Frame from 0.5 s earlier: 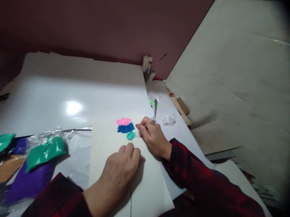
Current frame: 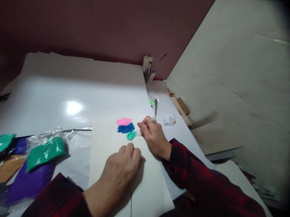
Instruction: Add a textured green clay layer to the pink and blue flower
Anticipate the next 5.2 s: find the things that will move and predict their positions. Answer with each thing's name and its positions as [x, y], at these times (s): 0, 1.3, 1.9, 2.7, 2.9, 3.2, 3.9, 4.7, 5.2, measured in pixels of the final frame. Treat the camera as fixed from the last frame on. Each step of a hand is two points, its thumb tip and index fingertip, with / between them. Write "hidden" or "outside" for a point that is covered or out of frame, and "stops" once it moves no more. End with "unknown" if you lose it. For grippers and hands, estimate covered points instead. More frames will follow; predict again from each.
clear plastic fork: [142, 128] [152, 122] [159, 116] [157, 127] [154, 127] [151, 134] [155, 127] [157, 126] [146, 148]
left hand: [137, 155]/[135, 163] [136, 156]/[135, 162] [137, 156]/[136, 161] [129, 142]/[130, 132] [128, 138]/[130, 128] [132, 140]/[136, 140] [134, 140]/[138, 146] [127, 138]/[132, 134] [140, 155]/[143, 155]
right hand: [139, 122]/[142, 129] [154, 116]/[152, 122] [168, 116]/[165, 115] [151, 126]/[148, 128] [150, 129]/[146, 132] [147, 137]/[143, 138] [153, 127]/[151, 130] [155, 128]/[151, 130] [149, 141]/[147, 141]

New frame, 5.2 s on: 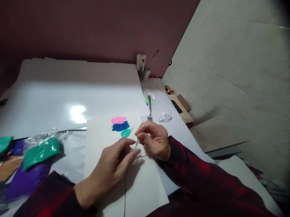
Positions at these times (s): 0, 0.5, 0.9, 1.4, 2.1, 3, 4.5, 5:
clear plastic fork: [137, 145] [101, 134] [103, 134] [106, 134] [108, 135] [105, 133] [91, 130] [90, 139]
left hand: [132, 152]/[135, 152] [116, 134]/[112, 135] [118, 133]/[114, 137] [117, 135]/[115, 137] [116, 137]/[115, 138] [112, 135]/[112, 137] [106, 129]/[102, 132] unknown
right hand: [138, 137]/[137, 137] [138, 126]/[132, 131] [137, 124]/[132, 130] [136, 124]/[131, 131] [133, 128]/[132, 135] [133, 128]/[132, 135] [133, 129]/[133, 136] [134, 126]/[133, 132]

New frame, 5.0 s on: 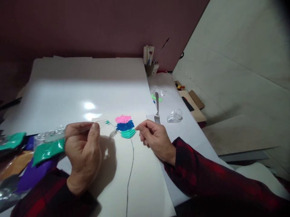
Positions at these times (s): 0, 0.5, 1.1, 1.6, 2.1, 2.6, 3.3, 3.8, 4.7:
clear plastic fork: [90, 140] [85, 157] [135, 144] [153, 121] [149, 123] [150, 125] [151, 125] [151, 125] [154, 121]
right hand: [138, 127]/[138, 132] [141, 130]/[136, 132] [140, 135]/[142, 138] [154, 116]/[157, 120] [146, 122]/[145, 124] [150, 120]/[148, 128] [152, 120]/[149, 127] [152, 118]/[150, 127] [146, 118]/[148, 121]

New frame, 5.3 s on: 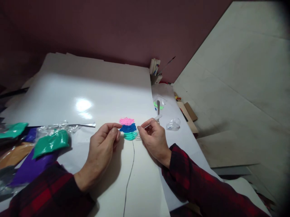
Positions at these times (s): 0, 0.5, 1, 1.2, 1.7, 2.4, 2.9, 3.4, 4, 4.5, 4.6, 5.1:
clear plastic fork: [148, 125] [150, 124] [132, 167] stops
metal fork: [159, 113] [159, 113] [159, 113] [160, 116] [162, 118] [160, 114] [160, 122] [156, 121] [155, 121] [156, 120] stops
left hand: [120, 127]/[122, 127] [118, 124]/[119, 132] [118, 126]/[113, 137] [116, 126]/[113, 140] stops
right hand: [140, 127]/[143, 129] [145, 125]/[145, 128] [143, 140]/[143, 142] [158, 115]/[159, 116] [161, 118]/[162, 111] [151, 120]/[152, 122] [144, 128]/[146, 128] [143, 128]/[144, 128] [143, 129]/[144, 129] [143, 128]/[144, 128] [144, 128]/[145, 128] [146, 127]/[146, 126]

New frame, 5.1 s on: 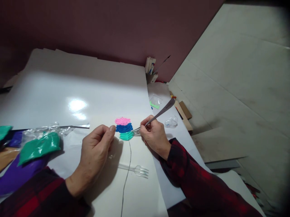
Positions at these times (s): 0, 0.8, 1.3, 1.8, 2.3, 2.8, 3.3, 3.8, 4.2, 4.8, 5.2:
metal fork: [154, 118] [155, 120] [154, 120] [150, 119] [151, 119] [154, 117] [154, 118] [153, 117] [152, 116] [155, 115] [162, 125]
right hand: [142, 126]/[142, 126] [141, 128]/[142, 127] [141, 128]/[141, 127] [138, 129]/[138, 128] [140, 128]/[139, 128] [143, 126]/[142, 126] [142, 127]/[143, 126] [142, 127]/[142, 127] [142, 126]/[142, 126] [144, 125]/[144, 125] [145, 131]/[146, 132]

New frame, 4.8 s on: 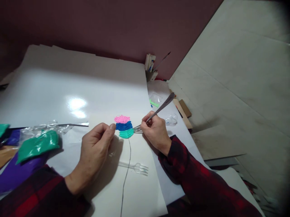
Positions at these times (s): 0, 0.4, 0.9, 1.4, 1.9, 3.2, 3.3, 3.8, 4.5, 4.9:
metal fork: [155, 113] [162, 123] [155, 124] [155, 123] [160, 122] [160, 121] [162, 121] [157, 121] stops
right hand: [144, 123]/[144, 123] [145, 129]/[145, 129] [140, 132]/[141, 132] [142, 131]/[142, 131] [146, 129]/[146, 129] [147, 129]/[148, 128] [147, 129]/[147, 128] [144, 129]/[144, 129] [145, 128]/[145, 128] [146, 127]/[147, 127]

